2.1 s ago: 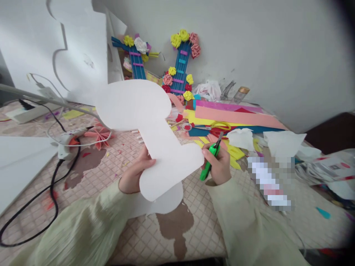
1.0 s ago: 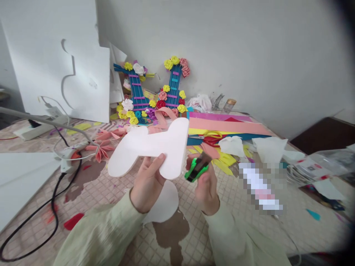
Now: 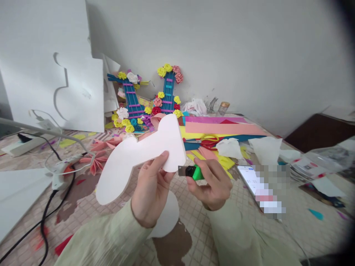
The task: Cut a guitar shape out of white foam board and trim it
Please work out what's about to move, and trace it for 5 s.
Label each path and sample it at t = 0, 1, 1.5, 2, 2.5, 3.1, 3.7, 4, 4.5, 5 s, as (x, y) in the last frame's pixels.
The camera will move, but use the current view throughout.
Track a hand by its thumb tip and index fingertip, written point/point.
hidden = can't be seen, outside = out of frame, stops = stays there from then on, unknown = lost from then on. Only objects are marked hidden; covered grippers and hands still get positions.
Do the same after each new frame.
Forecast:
white foam guitar cutout: (145, 149) (151, 152) (155, 150) (153, 146) (158, 148) (161, 149) (163, 148) (163, 146) (164, 146) (159, 141)
green and black utility knife: (192, 172) (197, 173) (198, 175) (199, 175) (202, 181) (200, 180) (201, 178) (201, 180) (206, 180) (199, 180)
left hand: (166, 154)/(163, 149) (170, 156)/(170, 152) (175, 157)/(173, 153) (174, 155)/(173, 151) (176, 156)/(176, 154) (177, 158)/(177, 149) (177, 157)/(176, 150) (181, 157)/(181, 157) (181, 157)/(179, 157) (179, 155)/(177, 150)
right hand: (188, 177)/(194, 160) (191, 177)/(197, 161) (193, 179)/(198, 163) (194, 179)/(199, 163) (197, 185)/(201, 166) (195, 186)/(199, 167) (196, 182)/(201, 166) (195, 184)/(201, 167) (201, 185)/(203, 167) (195, 185)/(197, 168)

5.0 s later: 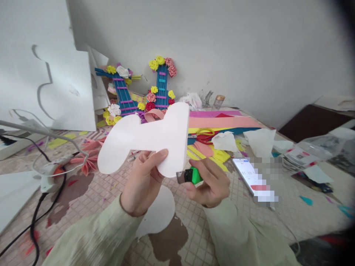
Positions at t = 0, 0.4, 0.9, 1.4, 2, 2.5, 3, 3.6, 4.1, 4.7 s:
white foam guitar cutout: (147, 137) (148, 137) (148, 137) (158, 142) (160, 141) (159, 140) (153, 136) (152, 136) (150, 134) (154, 137)
left hand: (170, 150)/(167, 145) (169, 149)/(168, 146) (167, 150)/(166, 147) (171, 154)/(172, 152) (173, 155)/(169, 161) (172, 154)/(168, 158) (171, 152)/(164, 156) (171, 152)/(166, 153) stops

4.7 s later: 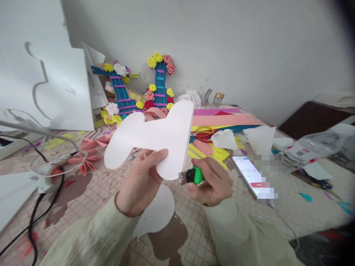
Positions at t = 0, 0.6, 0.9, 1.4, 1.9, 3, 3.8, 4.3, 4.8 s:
white foam guitar cutout: (151, 135) (154, 135) (154, 135) (155, 134) (153, 134) (157, 135) (155, 133) (158, 135) (158, 135)
green and black utility knife: (194, 176) (195, 172) (194, 173) (198, 165) (193, 172) (198, 166) (197, 167) (198, 167) (200, 162)
left hand: (168, 151)/(165, 152) (169, 151)/(166, 155) (171, 152)/(170, 150) (171, 152)/(165, 153) (171, 151)/(168, 152) (175, 154)/(165, 160) (173, 153)/(165, 160) (175, 154)/(172, 153) (174, 154)/(173, 148)
right hand: (189, 180)/(191, 160) (189, 178)/(191, 160) (190, 178)/(192, 160) (193, 171)/(196, 155) (187, 178)/(190, 160) (193, 171)/(195, 155) (192, 172)/(195, 156) (192, 171)/(195, 155) (194, 168)/(199, 152)

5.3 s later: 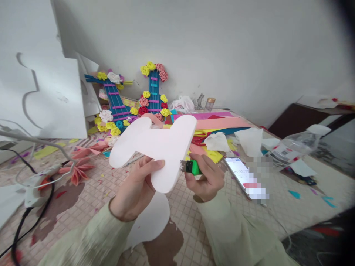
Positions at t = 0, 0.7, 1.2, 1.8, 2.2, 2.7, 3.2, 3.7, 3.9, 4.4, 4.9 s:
white foam guitar cutout: (154, 143) (156, 145) (137, 138) (127, 138) (154, 162) (164, 191) (160, 185) (156, 197) stops
green and black utility knife: (191, 167) (202, 173) (202, 157) (190, 164) (203, 152) (190, 166) (183, 165) (184, 164) (182, 167) stops
left hand: (166, 161)/(164, 157) (169, 161)/(167, 154) (167, 159)/(160, 158) (166, 158)/(158, 149) (169, 205)/(167, 180) (153, 252)/(177, 198) (152, 200)/(163, 193) (157, 204)/(164, 206) (157, 199)/(164, 209) (159, 200)/(165, 213) (160, 200)/(164, 217)
right hand: (187, 169)/(190, 155) (184, 168)/(183, 165) (193, 148)/(190, 148) (179, 156)/(184, 163) (194, 147)/(189, 148) (181, 159)/(180, 162) (182, 158)/(184, 160) (182, 164)/(180, 163) (180, 166)/(179, 167) stops

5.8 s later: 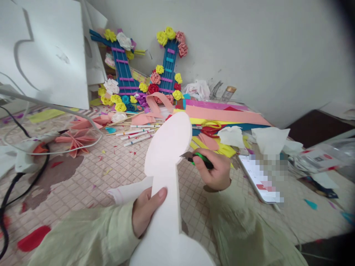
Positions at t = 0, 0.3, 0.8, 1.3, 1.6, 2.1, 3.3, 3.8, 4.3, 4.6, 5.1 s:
green and black utility knife: (197, 159) (194, 162) (197, 161) (196, 162) (193, 163) (193, 165) (194, 162) (182, 179) (193, 180) (204, 180) (216, 161)
left hand: (168, 188)/(170, 204) (168, 189)/(169, 204) (166, 186)/(166, 200) (166, 189)/(166, 206) (168, 191)/(172, 207) (166, 190)/(163, 207) (157, 186)/(161, 202) unknown
right hand: (195, 158)/(192, 159) (192, 162)/(191, 161) (195, 159)/(193, 159) (193, 162)/(192, 161) (190, 164)/(190, 162) (190, 164)/(189, 163) (201, 169)/(187, 151) (181, 189)/(172, 168) (180, 183)/(179, 161) (183, 177)/(179, 173) (200, 153)/(200, 161)

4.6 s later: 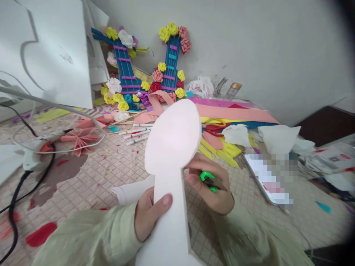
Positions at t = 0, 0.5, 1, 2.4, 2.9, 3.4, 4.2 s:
white foam guitar cutout: (169, 188) (169, 188) (171, 180) (183, 179) (162, 130) (186, 131) (166, 142)
green and black utility knife: (209, 181) (221, 161) (211, 163) (218, 164) (243, 170) (289, 170) (207, 191)
left hand: (175, 195)/(178, 202) (176, 191)/(175, 200) (178, 191)/(174, 182) (134, 162)/(137, 154) (93, 141)/(116, 129) unknown
right hand: (186, 177)/(182, 173) (205, 152)/(204, 160) (195, 155)/(198, 159) (211, 153)/(211, 163) (234, 153)/(233, 155) (307, 130)/(282, 131) (190, 189)/(192, 180)

